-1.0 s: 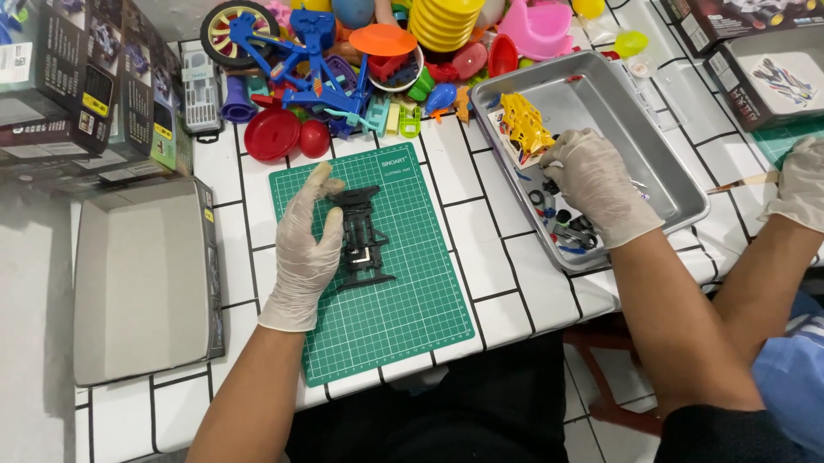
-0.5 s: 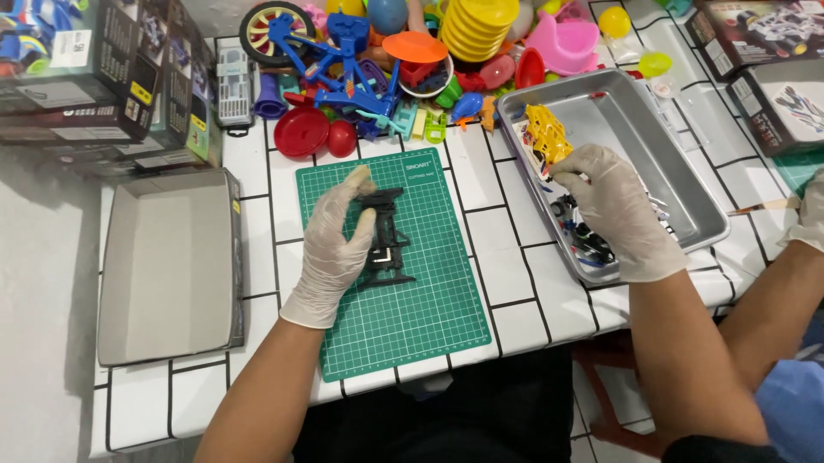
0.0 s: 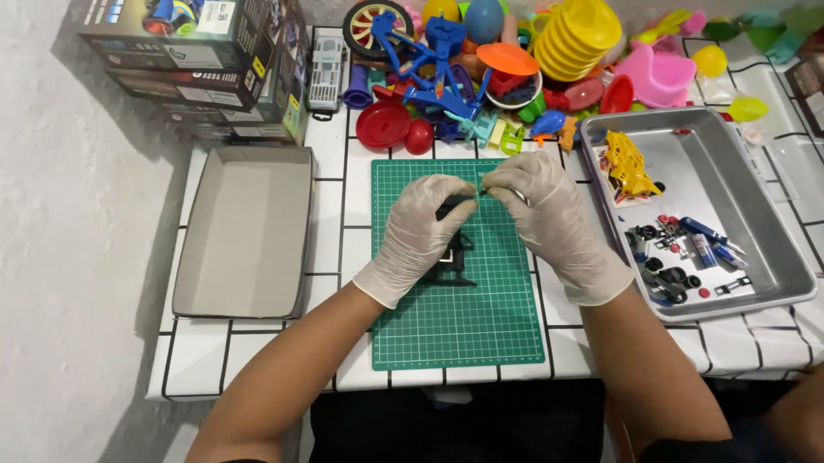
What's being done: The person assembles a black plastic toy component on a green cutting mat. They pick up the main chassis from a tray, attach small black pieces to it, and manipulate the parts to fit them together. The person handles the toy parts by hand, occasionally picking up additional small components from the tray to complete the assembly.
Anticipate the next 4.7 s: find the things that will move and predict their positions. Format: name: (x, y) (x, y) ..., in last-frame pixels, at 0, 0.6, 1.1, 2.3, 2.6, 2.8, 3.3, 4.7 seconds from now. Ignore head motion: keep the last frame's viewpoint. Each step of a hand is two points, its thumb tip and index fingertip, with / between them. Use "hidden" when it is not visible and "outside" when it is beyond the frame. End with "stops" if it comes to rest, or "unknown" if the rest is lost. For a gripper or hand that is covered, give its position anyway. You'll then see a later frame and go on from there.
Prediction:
black plastic toy car chassis: (449, 244) (446, 239) (447, 240) (452, 225) stops
small black plastic piece: (483, 193) (461, 196) hidden hidden hidden hidden hidden hidden
left hand: (481, 203)/(474, 192) (456, 199)/(452, 196) (457, 201)/(454, 197) (445, 207)/(438, 200) (448, 203)/(438, 197) (447, 201)/(436, 195) (447, 201)/(434, 190) (453, 204)/(437, 196)
right hand: (488, 189)/(486, 185) (461, 190)/(462, 176) (456, 200)/(459, 194) (466, 200)/(465, 194) (466, 202)/(466, 195) (466, 201)/(465, 195) stops

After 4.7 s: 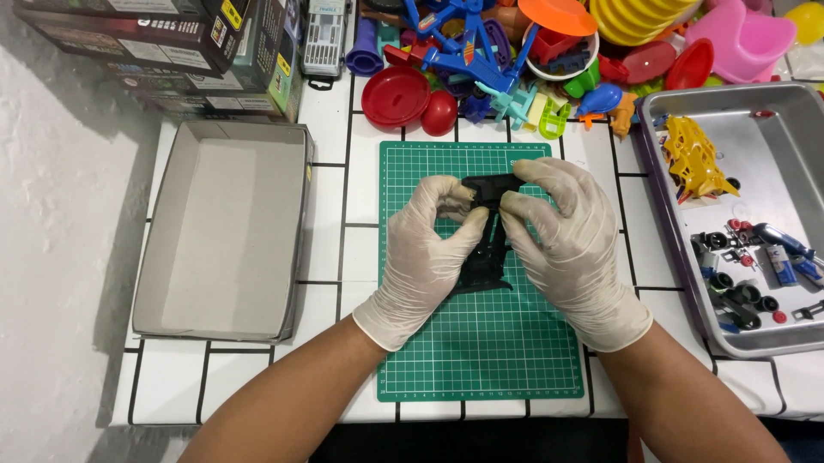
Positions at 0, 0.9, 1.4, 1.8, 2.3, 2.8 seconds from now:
black plastic toy car chassis: (487, 235) (472, 239) (470, 261) stops
left hand: (486, 207)/(467, 197) (465, 209)/(452, 195) (459, 226)/(454, 217) (455, 227)/(453, 221) stops
right hand: (505, 196)/(506, 200) (484, 217)/(490, 173) (484, 231)/(476, 198) stops

